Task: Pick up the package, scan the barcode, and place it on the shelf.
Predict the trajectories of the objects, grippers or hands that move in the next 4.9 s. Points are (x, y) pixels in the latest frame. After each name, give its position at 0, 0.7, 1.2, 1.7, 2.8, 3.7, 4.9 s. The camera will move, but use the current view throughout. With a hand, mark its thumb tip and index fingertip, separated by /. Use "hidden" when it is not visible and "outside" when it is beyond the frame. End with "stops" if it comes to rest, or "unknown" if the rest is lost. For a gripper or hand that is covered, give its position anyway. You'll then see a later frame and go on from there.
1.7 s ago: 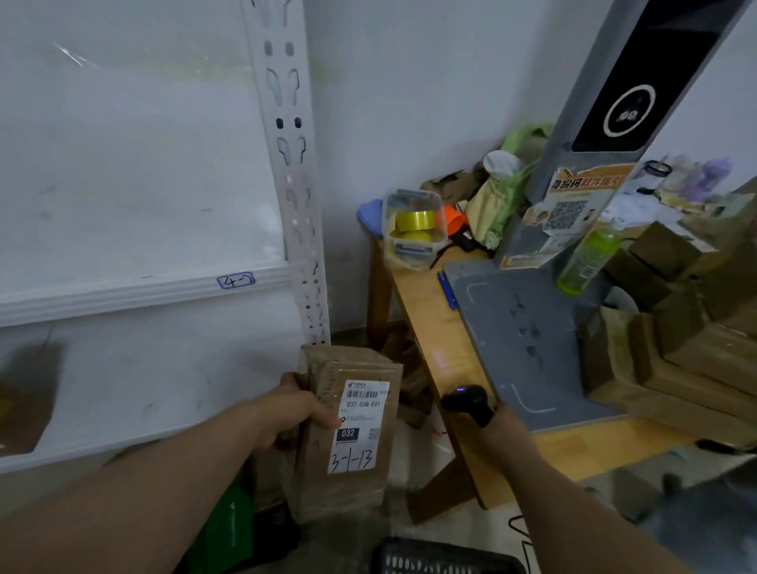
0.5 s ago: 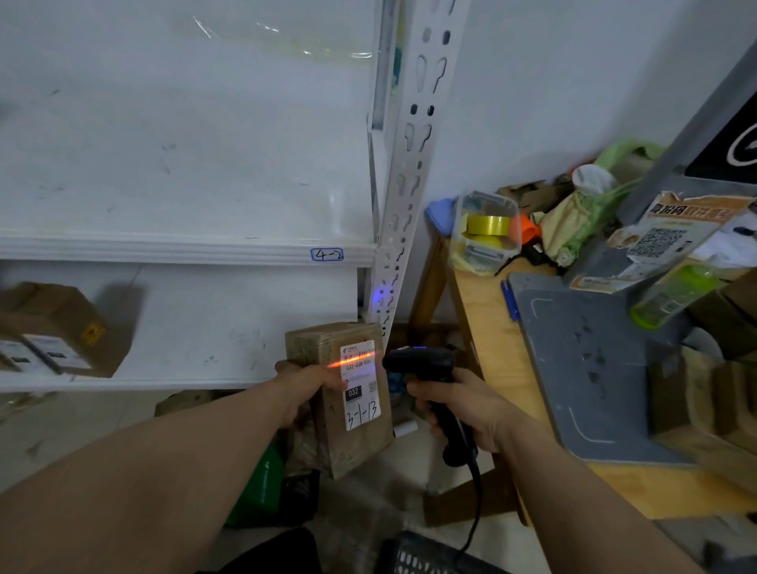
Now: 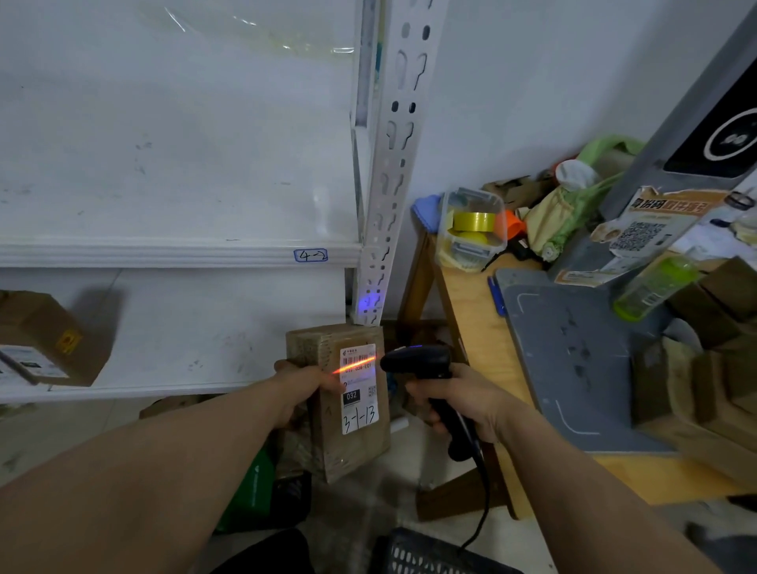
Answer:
brown cardboard box marked 3-1-13: (341, 399) (446, 390) (440, 389) (290, 301) hidden hidden hidden
black handheld barcode scanner: (434, 382) (528, 405) (526, 415) (524, 426) stops
left hand: (348, 391)/(314, 373) (429, 393)/(426, 369) (425, 389)/(419, 363) (227, 285)/(243, 220) unknown
right hand: (409, 393)/(405, 383) (523, 420)/(522, 419) (522, 406)/(545, 397) (355, 314)/(351, 271) unknown

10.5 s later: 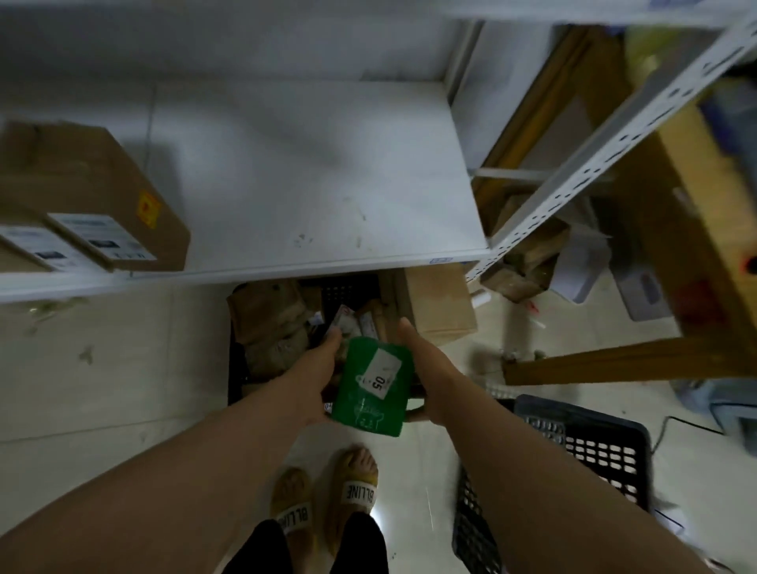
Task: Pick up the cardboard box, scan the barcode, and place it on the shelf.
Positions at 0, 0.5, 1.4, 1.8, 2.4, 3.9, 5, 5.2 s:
green box marked 3-2-14: (374, 385) (404, 347) hidden hidden hidden outside (703, 239) (706, 241)
left hand: (347, 321)/(362, 359) (443, 371)/(433, 355) unknown
right hand: (400, 323)/(388, 357) (470, 365)/(483, 335) unknown

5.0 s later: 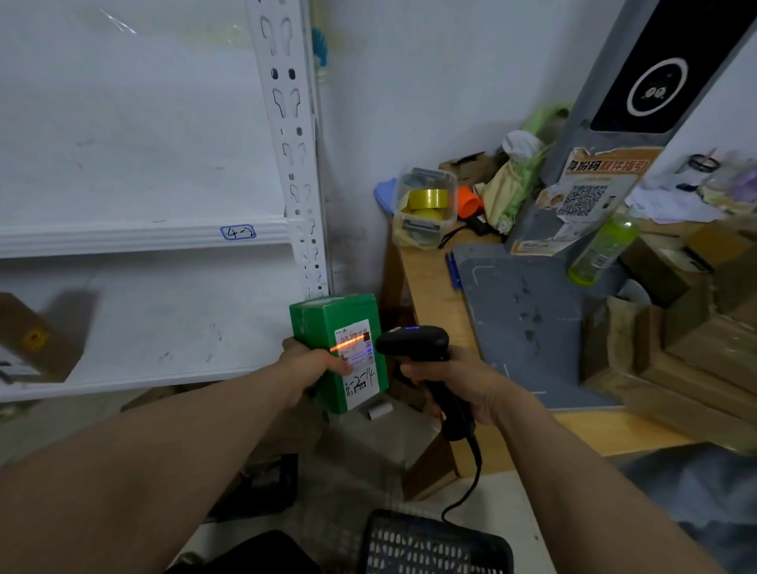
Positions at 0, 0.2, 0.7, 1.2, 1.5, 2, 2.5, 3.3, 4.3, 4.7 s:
black handheld barcode scanner: (431, 362) (433, 364) (428, 362) (475, 363) (472, 371) (468, 385) stops
green box marked 3-2-14: (341, 352) (344, 353) (341, 353) (374, 350) (386, 341) (356, 336) (41, 274) hidden hidden hidden
left hand: (351, 374)/(315, 349) (354, 376)/(322, 351) (350, 373)/(316, 347) (371, 379)/(351, 342) (376, 370)/(369, 332) (340, 363)/(331, 324) outside/(20, 246) unknown
right hand: (404, 374)/(402, 361) (405, 373)/(404, 363) (402, 375)/(401, 364) (469, 388)/(471, 380) (472, 384)/(476, 384) (419, 367)/(412, 337) (104, 331)/(132, 278) unknown

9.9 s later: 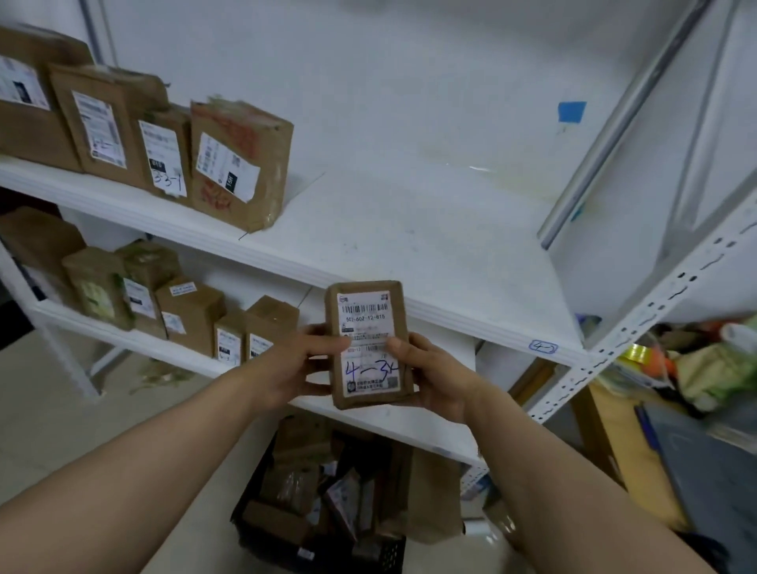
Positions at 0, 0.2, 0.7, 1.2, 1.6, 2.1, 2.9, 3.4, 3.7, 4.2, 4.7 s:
black handheld barcode scanner: (707, 550) (707, 550) hidden hidden hidden hidden (724, 562) (715, 557) (718, 535) (705, 519) (696, 518)
small brown cardboard box with blue writing: (368, 343) (389, 339) (487, 343) (550, 354) (556, 362) (577, 389) (655, 492) (604, 473) (587, 466) stops
left hand: (354, 345)/(360, 334) (371, 340)/(378, 331) (472, 359)/(459, 322) (535, 355)/(530, 335) (555, 340)/(528, 332) (586, 384)/(539, 315) (664, 482)/(626, 437) (608, 461)/(569, 426) (592, 454)/(549, 418) stops
right hand: (384, 349)/(383, 337) (411, 338)/(400, 338) (507, 365)/(490, 334) (566, 346)/(543, 336) (572, 352)/(549, 346) (596, 370)/(576, 356) (714, 560)/(730, 573) (702, 572)/(688, 559) (690, 535)/(680, 520) (676, 519)/(663, 505) (668, 519)/(653, 506)

